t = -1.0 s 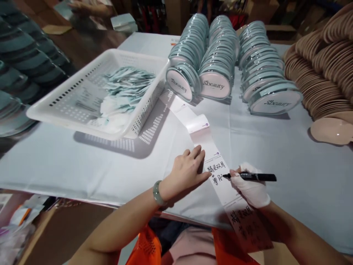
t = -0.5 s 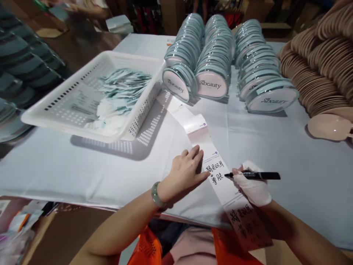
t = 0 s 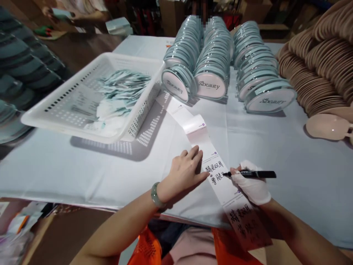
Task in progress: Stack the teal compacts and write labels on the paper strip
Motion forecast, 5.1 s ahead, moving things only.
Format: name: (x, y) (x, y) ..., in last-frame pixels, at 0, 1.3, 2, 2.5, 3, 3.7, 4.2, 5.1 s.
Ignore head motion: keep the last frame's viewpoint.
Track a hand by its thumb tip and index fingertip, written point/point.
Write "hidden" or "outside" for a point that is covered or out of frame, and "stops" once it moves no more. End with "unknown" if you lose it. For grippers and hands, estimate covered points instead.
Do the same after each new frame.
black marker pen: (250, 174) (253, 184) (255, 199) (251, 200) (269, 194) (265, 196) (276, 198) (265, 197)
right hand: (229, 167)/(237, 175) (232, 177)/(239, 184) (232, 191)/(236, 199) (229, 191)/(232, 199) (244, 184)/(252, 193) (243, 186)/(247, 195) (253, 186)/(259, 192) (244, 188)/(250, 194)

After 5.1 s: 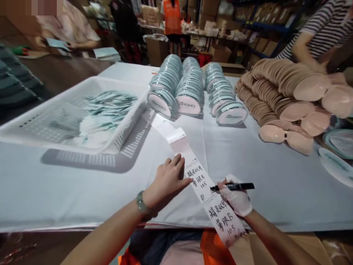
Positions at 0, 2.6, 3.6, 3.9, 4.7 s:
black marker pen: (233, 187) outside outside (282, 253) (226, 161)
white paper label strip: (196, 177) (249, 243) (237, 228) (232, 221) (204, 182)
left hand: (190, 178)/(183, 162) (199, 199)/(196, 187) (190, 171)/(184, 165) (194, 187)/(194, 184) (198, 190)/(190, 173)
right hand: (217, 182)/(223, 188) outside outside unknown

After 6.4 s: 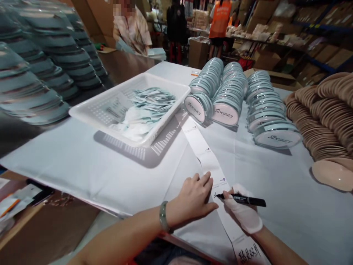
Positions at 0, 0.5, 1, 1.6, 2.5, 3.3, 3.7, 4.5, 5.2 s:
black marker pen: (241, 199) (240, 200) (242, 198) (242, 197) (244, 198) (245, 197) (247, 198) (250, 191) (250, 194)

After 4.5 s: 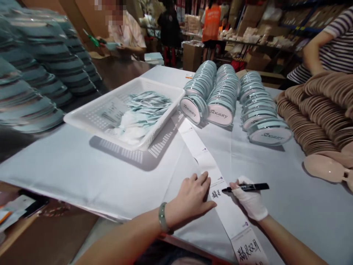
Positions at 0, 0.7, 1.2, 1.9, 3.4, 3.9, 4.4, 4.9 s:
black marker pen: (246, 188) (246, 191) (251, 191) (252, 191) (244, 205) (243, 204) (244, 206) (247, 204)
left hand: (215, 206)/(209, 183) (215, 206)/(209, 182) (215, 206)/(209, 182) (215, 205)/(209, 183) (213, 195)/(209, 182) stops
right hand: (228, 182)/(236, 190) (230, 183)/(236, 192) (233, 183)/(240, 191) (235, 184)/(243, 192) (224, 195)/(230, 204) (226, 195)/(229, 203) (225, 196)/(231, 207) (227, 195)/(231, 204)

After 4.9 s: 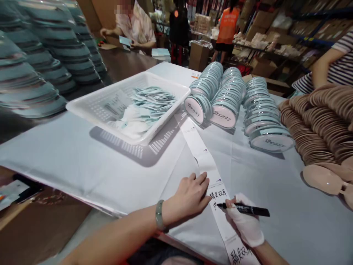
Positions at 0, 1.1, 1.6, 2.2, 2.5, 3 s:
right hand: (225, 199)/(228, 208) (224, 199)/(228, 210) (224, 200)/(231, 213) (227, 197)/(233, 208) (227, 198)/(235, 210) (229, 196)/(233, 207)

